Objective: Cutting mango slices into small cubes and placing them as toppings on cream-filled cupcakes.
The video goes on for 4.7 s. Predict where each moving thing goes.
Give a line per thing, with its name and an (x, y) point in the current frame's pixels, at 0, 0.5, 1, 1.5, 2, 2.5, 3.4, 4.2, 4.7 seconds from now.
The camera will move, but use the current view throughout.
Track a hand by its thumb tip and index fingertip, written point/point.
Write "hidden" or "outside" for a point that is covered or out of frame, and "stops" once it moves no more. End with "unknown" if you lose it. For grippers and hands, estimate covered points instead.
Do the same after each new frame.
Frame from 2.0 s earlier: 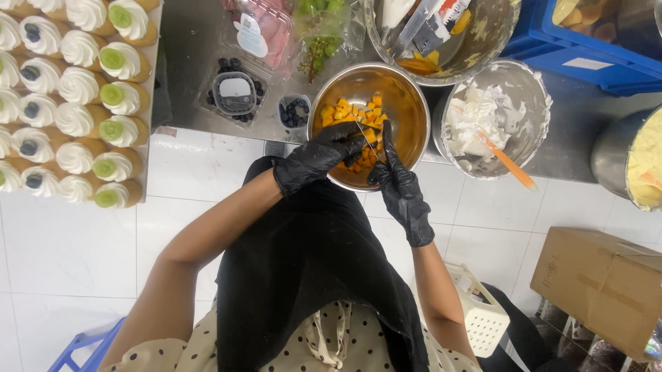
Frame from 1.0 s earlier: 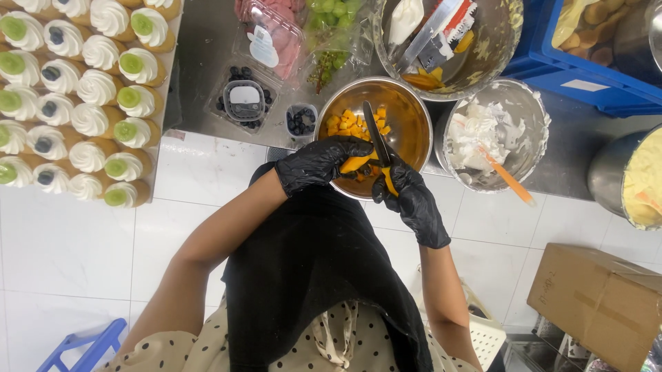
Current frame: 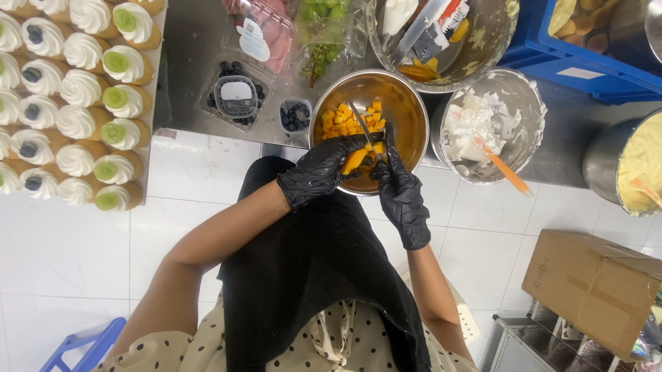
small knife with yellow handle: (371, 143) (372, 156) (371, 150) (367, 163) (371, 157) (372, 148) (364, 159) (376, 143) (372, 155)
mango slice: (356, 159) (349, 144) (350, 146) (359, 149) (346, 160) (350, 150) (352, 140) (356, 152) (356, 151)
left hand: (358, 142)/(372, 143) (348, 140)/(359, 131) (352, 149)/(365, 133) (354, 153)/(366, 141) (349, 138)/(362, 143) (354, 135)/(370, 134) (351, 145)/(363, 125) (352, 139)/(365, 141) (355, 140)/(365, 142)

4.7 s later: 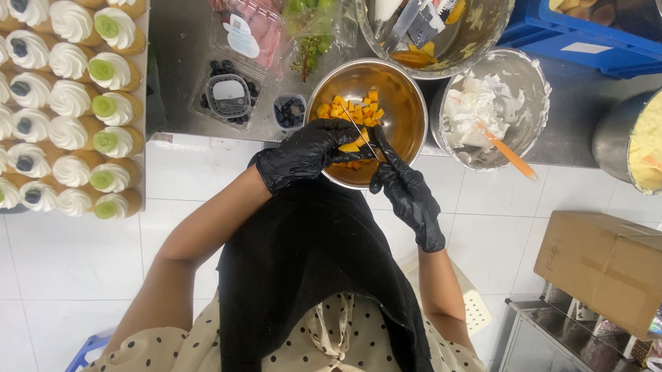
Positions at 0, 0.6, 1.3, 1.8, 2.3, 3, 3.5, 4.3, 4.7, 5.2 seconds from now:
steel bowl of diced mango: (366, 123) (366, 123) (366, 123) (366, 123) (366, 123) (365, 138) (366, 130) (212, 194) (184, 185) (150, 163)
small knife with yellow handle: (369, 147) (372, 136) (355, 150) (355, 142) (388, 126) outside outside stops
left hand: (352, 132)/(363, 134) (348, 141)/(362, 133) (353, 145)/(369, 123) (355, 143)/(370, 115) (334, 128)/(347, 100) (326, 152)/(329, 156) (324, 160)/(321, 136) (218, 237)/(161, 215) (184, 244)/(156, 215) (181, 229)/(184, 219)
right hand: (384, 171)/(381, 144) (380, 162)/(382, 136) (371, 174)/(367, 147) (367, 167)/(366, 141) (390, 150)/(395, 119) (324, 9)/outside (355, 108)/(347, 90) (218, 180)/(201, 169) (199, 177)/(185, 167) (87, 48)/(59, 33)

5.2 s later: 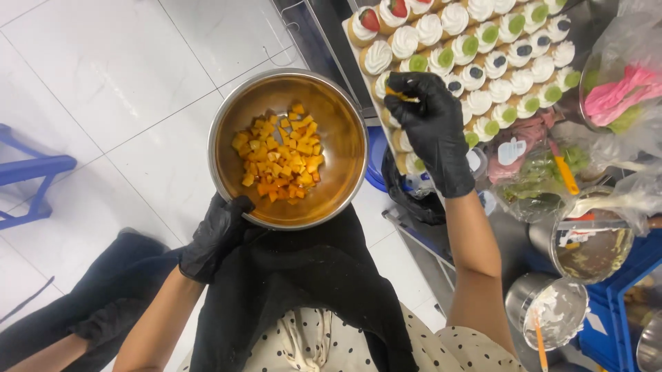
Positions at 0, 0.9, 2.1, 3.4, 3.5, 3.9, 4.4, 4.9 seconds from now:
steel bowl of diced mango: (289, 149) (275, 114) (280, 120) stops
small mango cubes: (396, 94) (387, 101) (389, 82) stops
small mango cubes: hidden hidden hidden (446, 79) (438, 74) (426, 66) (423, 69) (423, 64)
left hand: (245, 203)/(245, 193) (238, 173)/(240, 170) (238, 176)/(236, 154) (242, 175)/(240, 156) (244, 173)/(242, 156) (245, 188)/(245, 173) (255, 197)/(247, 178) (245, 175)/(244, 157)
right hand: (387, 102)/(390, 85) (392, 113)/(391, 92) (299, 149)/(289, 128) (429, 90)/(441, 69) (432, 80)/(442, 61) (431, 73)/(434, 56) (421, 82)/(429, 60) (395, 97)/(392, 89)

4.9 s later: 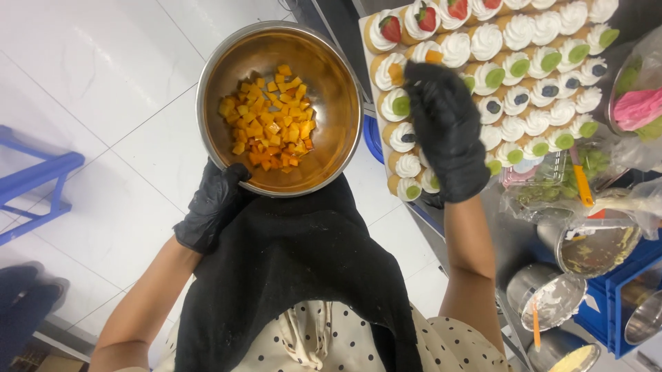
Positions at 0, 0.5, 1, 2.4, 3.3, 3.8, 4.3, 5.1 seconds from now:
steel bowl of diced mango: (279, 109) (294, 113) (290, 117) (275, 111) (288, 109) (289, 109) (279, 106) (277, 111)
small mango cubes: hidden hidden (460, 69) (462, 46) stops
left hand: (242, 169)/(240, 149) (249, 169)/(235, 134) (248, 172)/(244, 143) (241, 173)/(238, 160) (243, 170)/(240, 143) (240, 163)/(238, 147) (232, 167)/(233, 153) (229, 163)/(235, 159)
right hand: (404, 94)/(400, 87) (297, 140)/(287, 121) (448, 79)/(456, 57) (466, 55)/(470, 39) (297, 136)/(288, 116) (294, 128)/(289, 113) (292, 132)/(283, 116) (301, 136)/(294, 129)

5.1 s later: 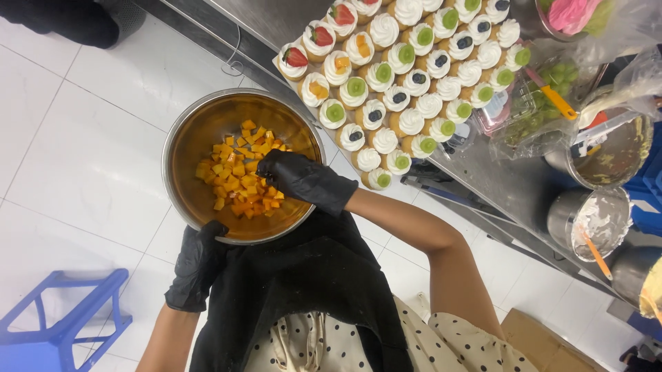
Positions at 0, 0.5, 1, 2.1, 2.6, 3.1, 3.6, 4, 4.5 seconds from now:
steel bowl of diced mango: (243, 166) (232, 163) (228, 163) (240, 157) (256, 159) (256, 159) (242, 159) (240, 161) (236, 163)
small mango cubes: hidden hidden (383, 38) (385, 24) stops
small mango cubes: hidden hidden hidden hidden hidden hidden hidden (257, 142) outside
left hand: (218, 226)/(224, 220) (214, 223)/(217, 216) (213, 224)/(215, 216) (223, 225)/(213, 203) (232, 222)/(210, 196) (231, 222)/(215, 196) (223, 224)/(216, 211) (224, 225)/(218, 214) (223, 226)/(222, 220)
right hand: (271, 179)/(263, 175) (396, 36)/(393, 20) (390, 40)/(383, 15) (253, 175)/(228, 152) (234, 178)/(222, 161) (240, 177)/(226, 167) (227, 167)/(215, 164) (254, 157)/(239, 140) (423, 2)/outside

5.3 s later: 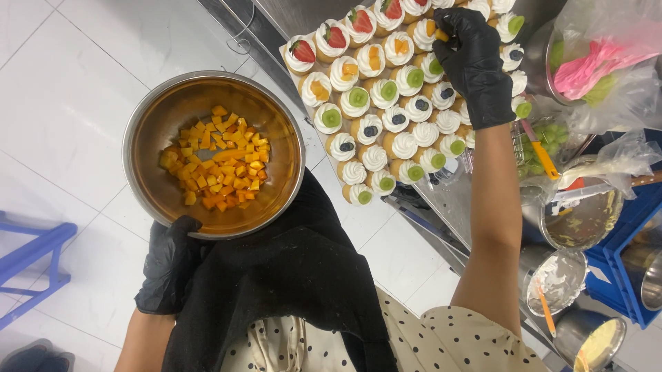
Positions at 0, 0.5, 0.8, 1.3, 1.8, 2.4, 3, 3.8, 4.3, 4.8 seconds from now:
steel bowl of diced mango: (214, 155) (212, 156) (221, 152) (241, 147) (251, 151) (230, 149) (214, 153) (213, 149) (218, 152) (246, 147)
small mango cubes: hidden hidden hidden hidden (240, 170) (265, 147) (481, 15) (466, 14) (467, 19) (467, 19)
left hand: (192, 227)/(189, 214) (190, 224)/(190, 213) (196, 221)/(192, 207) (209, 219)/(199, 192) (211, 217)/(206, 193) (204, 214)/(206, 208) (207, 221)/(206, 206) (208, 222)/(202, 213) (210, 220)/(207, 213) (225, 221)/(211, 193)
right hand: (435, 41)/(440, 17) (433, 37)/(434, 20) (355, 99)/(356, 88) (237, 187)/(218, 171) (237, 184)/(228, 170) (261, 160)/(258, 147) (471, 15)/(474, 0) (472, 20)/(470, 3) (484, 10)/(483, 5) (227, 152)/(211, 138)

